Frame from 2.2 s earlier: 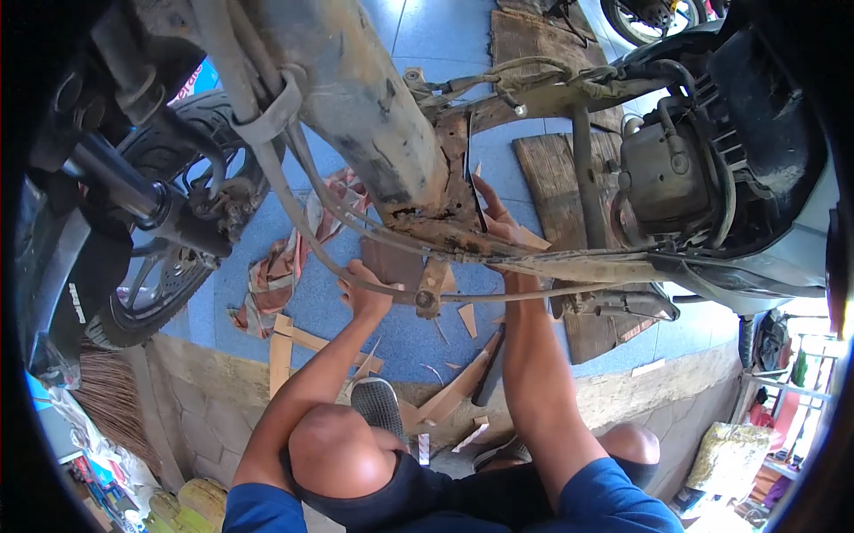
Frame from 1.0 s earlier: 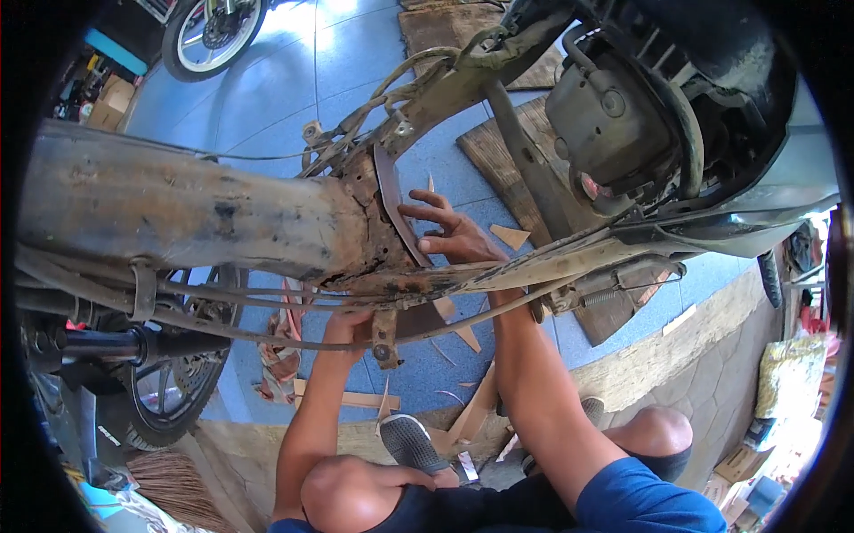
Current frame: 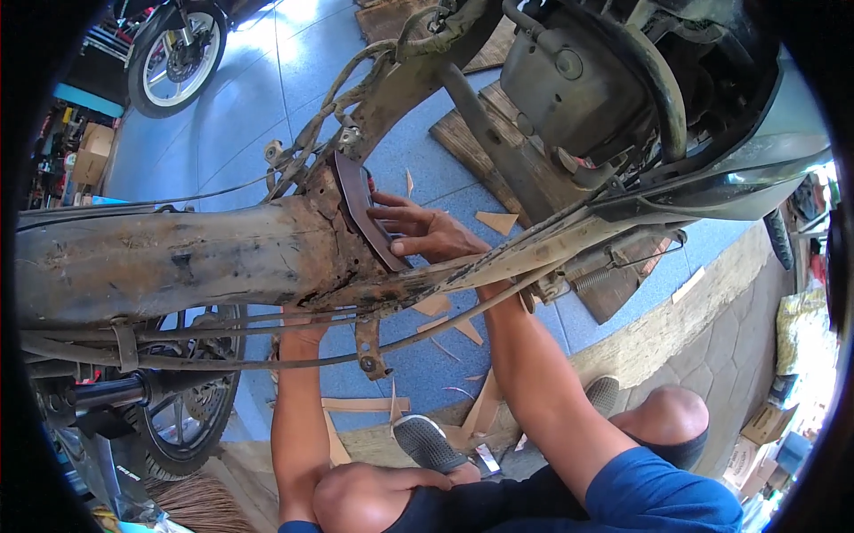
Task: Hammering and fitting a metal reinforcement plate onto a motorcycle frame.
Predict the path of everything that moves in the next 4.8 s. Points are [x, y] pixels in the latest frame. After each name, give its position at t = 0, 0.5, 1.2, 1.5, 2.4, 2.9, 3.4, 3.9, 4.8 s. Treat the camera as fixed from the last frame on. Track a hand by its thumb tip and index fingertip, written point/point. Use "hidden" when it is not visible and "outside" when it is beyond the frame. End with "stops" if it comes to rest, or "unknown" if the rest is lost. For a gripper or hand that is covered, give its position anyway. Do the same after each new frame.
left hand: [290, 274]/[309, 255] [293, 279]/[311, 260] [289, 277]/[314, 259] [291, 285]/[316, 269] [315, 270]/[339, 253] [328, 267]/[350, 247] [325, 259]/[344, 238] [339, 246]/[351, 221] [297, 232]/[321, 212]
right hand: [394, 253]/[372, 213] [393, 255]/[371, 216] [385, 258]/[365, 212] [385, 258]/[364, 211] [385, 259]/[364, 214] [387, 247]/[371, 196] [380, 246]/[368, 189] [412, 233]/[407, 209] [322, 220]/[382, 216]

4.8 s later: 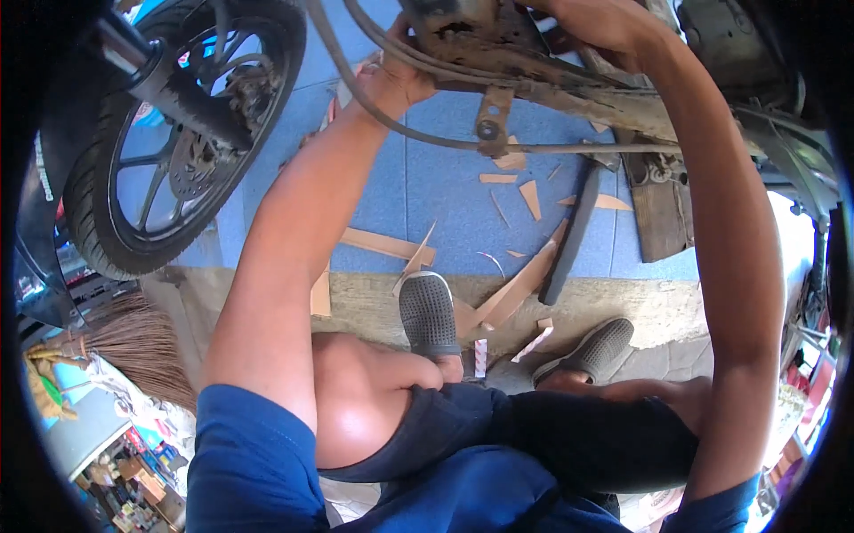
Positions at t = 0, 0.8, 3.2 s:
narrow bent dark metal plate: hidden [541, 16] [511, 7]
left hand: [435, 7]/[467, 5] [413, 3]/[476, 12] unknown
right hand: outside/[549, 26] [522, 9]/[530, 15] [510, 17]/[506, 26]

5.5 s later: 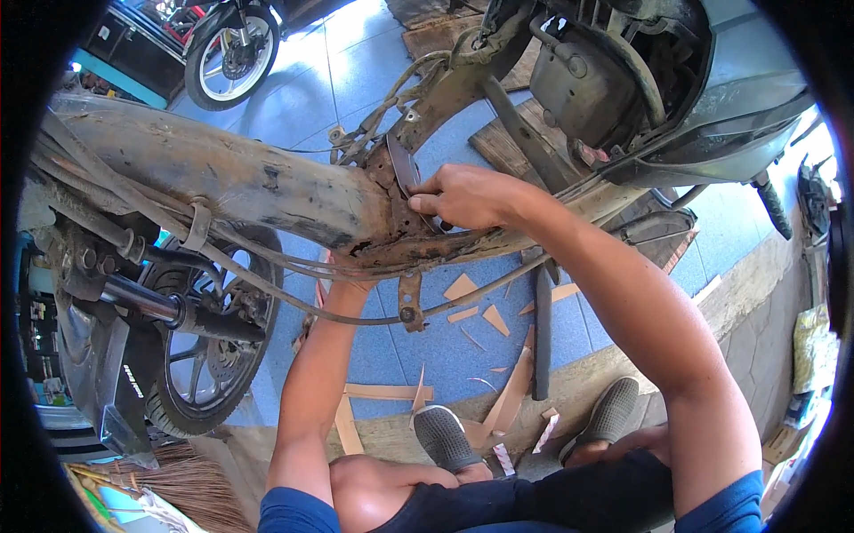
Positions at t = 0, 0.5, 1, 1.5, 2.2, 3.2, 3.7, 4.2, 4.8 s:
narrow bent dark metal plate: [407, 177] [407, 177] [407, 178] [407, 177] [411, 179] [434, 187] [418, 199] hidden hidden
right hand: [413, 203]/[420, 196] [413, 204]/[421, 196] [412, 205]/[420, 198] [412, 204]/[420, 198] [423, 204]/[434, 200] [421, 190]/[439, 190] [400, 193]/[417, 169] [397, 266]/[399, 246] [400, 262]/[403, 240]

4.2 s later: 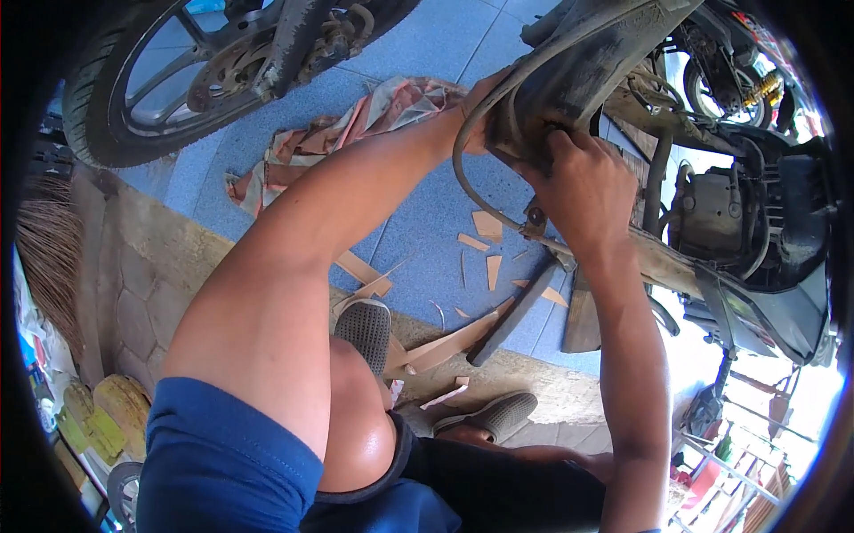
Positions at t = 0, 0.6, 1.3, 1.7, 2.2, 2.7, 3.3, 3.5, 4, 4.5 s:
right hand: [534, 166]/[558, 157] [545, 168]/[563, 157] [599, 143]/[590, 149] [594, 144]/[584, 148] [591, 144]/[580, 150] [592, 142]/[582, 148] [592, 143]/[583, 147] [591, 144]/[581, 153] [620, 140]/[601, 142] [602, 128]/[585, 147]

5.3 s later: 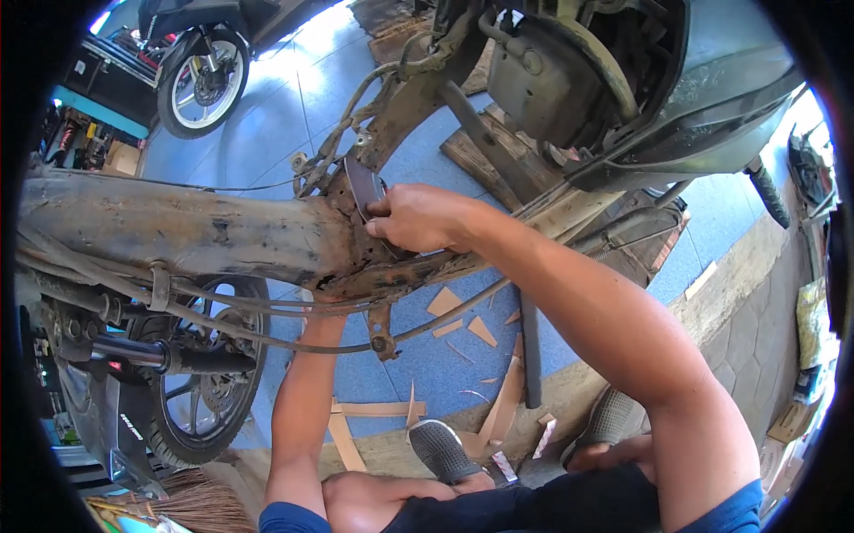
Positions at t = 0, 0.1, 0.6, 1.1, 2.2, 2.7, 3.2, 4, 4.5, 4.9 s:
narrow bent dark metal plate: [368, 197] [367, 196] [366, 198] [368, 197] [368, 200] [367, 199] [397, 195] [482, 429] [438, 298] [415, 300]
right hand: [373, 230]/[377, 219] [373, 230]/[376, 215] [373, 230]/[379, 215] [374, 229]/[378, 209] [374, 229]/[379, 208] [373, 229]/[382, 209] [409, 190]/[416, 181] [517, 404]/[513, 393] [449, 301]/[457, 289] [439, 315]/[440, 298]

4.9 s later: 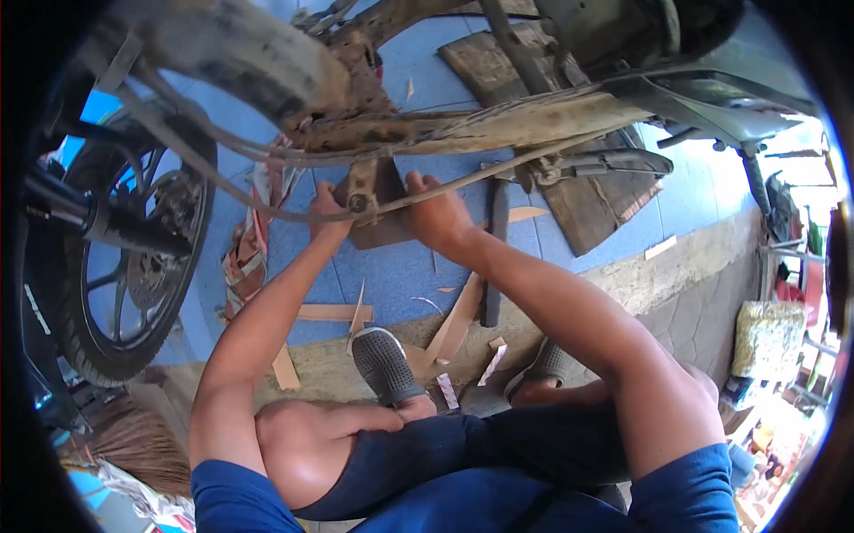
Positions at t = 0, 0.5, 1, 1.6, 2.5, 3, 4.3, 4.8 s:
narrow bent dark metal plate: [392, 185] [415, 185] hidden hidden hidden hidden hidden hidden
wide brown metal plate: [378, 213] [386, 206] [400, 207] [400, 207] hidden hidden hidden hidden
left hand: [358, 199]/[336, 190] [348, 206]/[335, 193] [373, 270]/[358, 251] [526, 336]/[521, 324] [780, 331]/[758, 311] unknown
right hand: [415, 205]/[420, 188] [423, 227]/[438, 195] [569, 344]/[557, 322] [602, 333]/[605, 313] unknown

